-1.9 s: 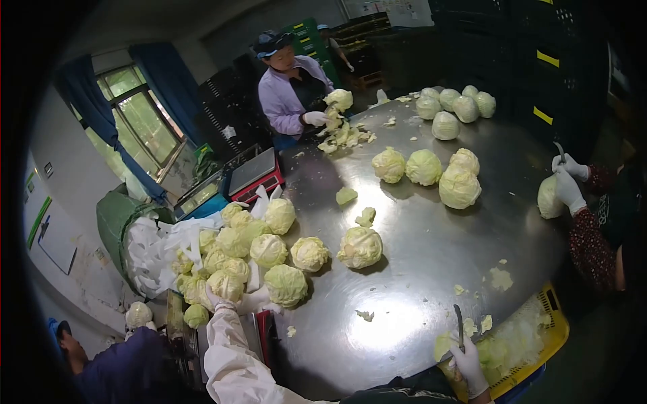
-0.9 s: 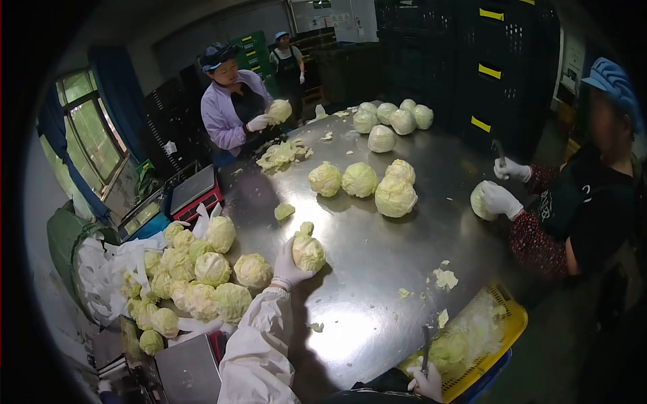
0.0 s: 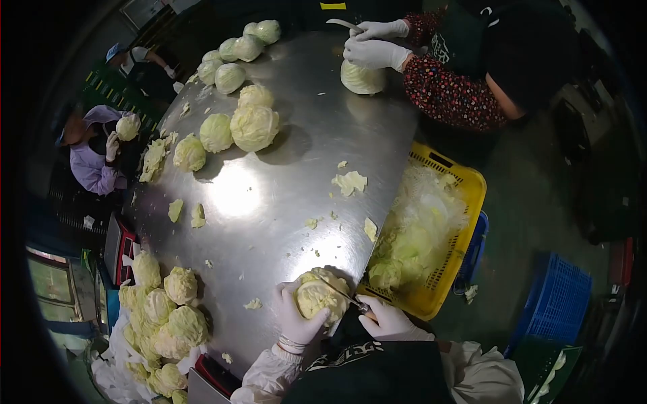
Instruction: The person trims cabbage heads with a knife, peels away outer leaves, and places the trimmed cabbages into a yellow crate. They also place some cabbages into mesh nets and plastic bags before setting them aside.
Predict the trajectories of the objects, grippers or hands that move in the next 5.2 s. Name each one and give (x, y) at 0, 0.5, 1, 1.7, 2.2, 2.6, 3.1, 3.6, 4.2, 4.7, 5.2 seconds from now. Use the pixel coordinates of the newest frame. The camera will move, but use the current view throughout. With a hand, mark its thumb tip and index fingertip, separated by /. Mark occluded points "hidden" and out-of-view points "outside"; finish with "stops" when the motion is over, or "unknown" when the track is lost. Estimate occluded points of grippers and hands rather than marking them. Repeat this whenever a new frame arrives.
curved knife: (344, 295) (339, 286) (357, 292) hidden hidden (301, 296) (310, 277) (393, 254) (306, 319) (318, 302) (331, 303)
pale green cabbage: (322, 296) (323, 290) (330, 289) (327, 293) (309, 312) (305, 314) (298, 319) (284, 326) (305, 310) (312, 300) (322, 307)
bunch of cabbage leaves: hidden hidden hidden hidden hidden hidden (319, 291) (374, 273) hidden hidden hidden
left hand: (331, 310)/(301, 283) (330, 294)/(300, 279) (341, 290)/(312, 278) (338, 296)/(313, 282) (307, 326)/(284, 307) (311, 322)/(280, 302) (298, 338)/(269, 313) (280, 339)/(270, 317) (312, 322)/(277, 299) (325, 316)/(276, 287) (337, 323)/(297, 294)
right hand: (364, 317)/(362, 296) (358, 306)/(367, 301) (363, 303)/(370, 297) (360, 306)/(366, 300) (345, 303)/(347, 290) (328, 305)/(319, 281) (329, 293)/(326, 283) (396, 272)/(394, 261) (325, 329)/(322, 313) (332, 315)/(340, 311) (348, 316)/(346, 288)

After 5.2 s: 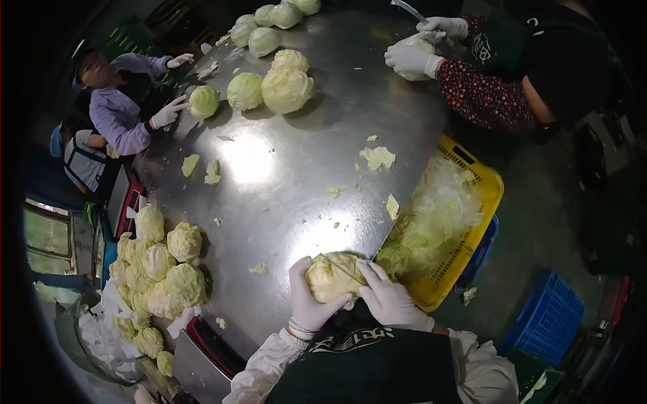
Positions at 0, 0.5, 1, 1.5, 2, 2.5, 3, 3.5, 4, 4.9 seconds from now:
curved knife: (347, 273) (344, 263) (392, 234) (443, 235) (356, 257) (381, 217) (391, 241) (403, 270) (357, 242) (369, 235)
pale green cabbage: (334, 278) (338, 272) (323, 280) (339, 261) (345, 261) (341, 271) (336, 271) (345, 264) (366, 271) (338, 282)
outer cabbage leaf: hidden hidden (373, 262) (422, 250) hidden hidden hidden hidden hidden hidden
left hand: (349, 295)/(313, 259) (349, 282)/(313, 261) (315, 297)/(287, 266) (341, 283)/(317, 246) (357, 278)/(332, 241) (340, 293)/(321, 252) (345, 284)/(318, 249) (355, 281)/(334, 245) (378, 295)/(368, 248) (352, 313)/(331, 273)
right hand: (363, 289)/(364, 260) (365, 280)/(366, 252) (403, 255)/(399, 252) (444, 258)/(450, 244) (374, 277)/(377, 247) (392, 238)/(389, 233) (427, 264)/(434, 238) (402, 278)/(401, 254) (377, 265)/(379, 256) (358, 263)/(369, 228)

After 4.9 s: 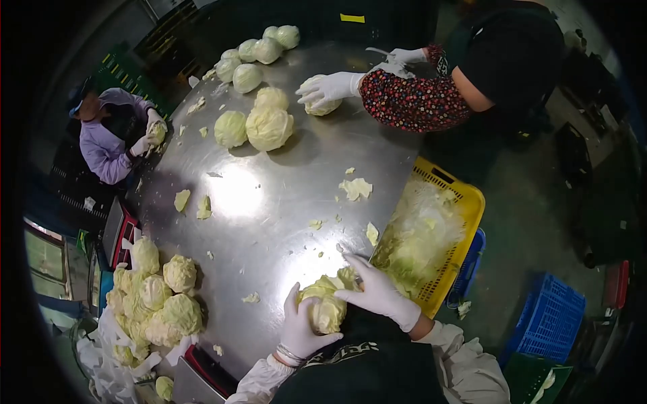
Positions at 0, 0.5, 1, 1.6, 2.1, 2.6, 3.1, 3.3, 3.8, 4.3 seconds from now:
curved knife: (349, 263) (342, 259) (343, 280) (346, 311) (337, 297) (328, 284) (332, 292) (325, 299) hidden hidden
pale green cabbage: (323, 306) (296, 303) (328, 305) (326, 298) (330, 299) (336, 301) (338, 301) (338, 300) (339, 306) (335, 301)
left hand: (339, 334)/(317, 299) (311, 326)/(274, 295) (316, 310)/(313, 293) (300, 295)/(332, 293) (307, 296)/(335, 294) (319, 297)/(339, 295) (324, 298)/(341, 296) (326, 299)/(340, 295) (320, 304)/(330, 300) (348, 323)/(330, 285)
right hand: (340, 288)/(349, 256) (352, 275)/(360, 273) (344, 311)/(346, 278) (370, 320)/(365, 303) (390, 304)/(393, 289) (348, 314)/(353, 290) (352, 312)/(359, 291) (354, 310)/(359, 293) (369, 294)/(375, 265) (371, 282)/(367, 280)

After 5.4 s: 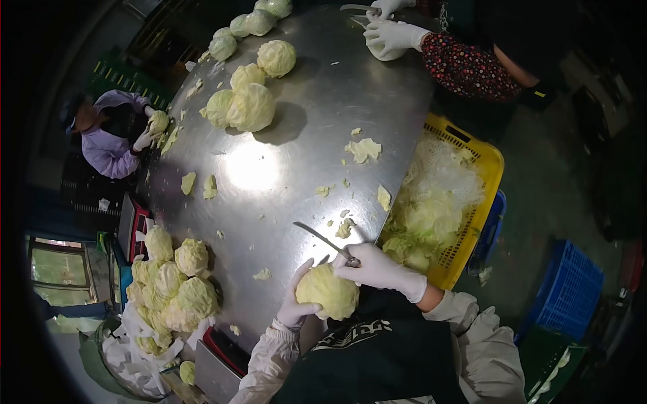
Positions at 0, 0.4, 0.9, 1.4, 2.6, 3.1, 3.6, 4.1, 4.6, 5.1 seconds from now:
curved knife: (328, 242) (326, 254) (390, 224) (352, 253) (393, 254) (398, 247) (392, 249) (362, 262) (357, 269) (373, 272)
pale green cabbage: (328, 291) (328, 281) (328, 292) (342, 300) (144, 295) hidden hidden hidden hidden hidden
large pale cabbage: (251, 107) (251, 107) (251, 107) (251, 107) (251, 107) (251, 108) (261, 172) (326, 276) (336, 268) (336, 262)
left hand: (324, 309)/(314, 260) (328, 294)/(315, 258) (302, 285)/(326, 269) (313, 279)/(344, 273) (154, 254)/(132, 260) (244, 102)/(223, 117) (232, 172)/(251, 163) (331, 299)/(298, 246) (327, 269)/(302, 250) (326, 252)/(312, 243)
right hand: (335, 274)/(338, 268) (346, 287)/(345, 260) (384, 247)/(386, 222) (360, 282)/(357, 275) (393, 283)/(394, 272) (401, 279)/(403, 270) (395, 275)/(399, 263) (376, 284)/(376, 267) (383, 292)/(388, 283) (385, 287)/(392, 284)

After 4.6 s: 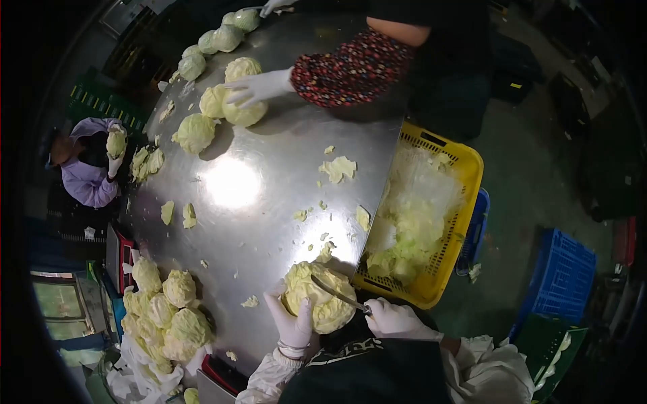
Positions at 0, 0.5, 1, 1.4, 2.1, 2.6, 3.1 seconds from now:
curved knife: (342, 295) (358, 296) (347, 297) (353, 283) (381, 252) (398, 232) hidden
large pale cabbage: (319, 297) (320, 290) (307, 303) (314, 296) (326, 304) (320, 311) (326, 291)
large cabbage leaf: hidden hidden hidden hidden (331, 258) (364, 243) (422, 229)
left hand: (311, 299)/(284, 282) (308, 282)/(293, 274) (288, 317)/(272, 282) (318, 316)/(280, 287) (338, 329)/(290, 300) (326, 341)/(281, 305) (336, 314)/(295, 276)
right hand: (370, 315)/(374, 306) (371, 309)/(378, 306) (342, 308)/(340, 290) (348, 294)/(348, 267) (360, 266)/(358, 249) (403, 245)/(396, 234) (375, 287)/(385, 251)

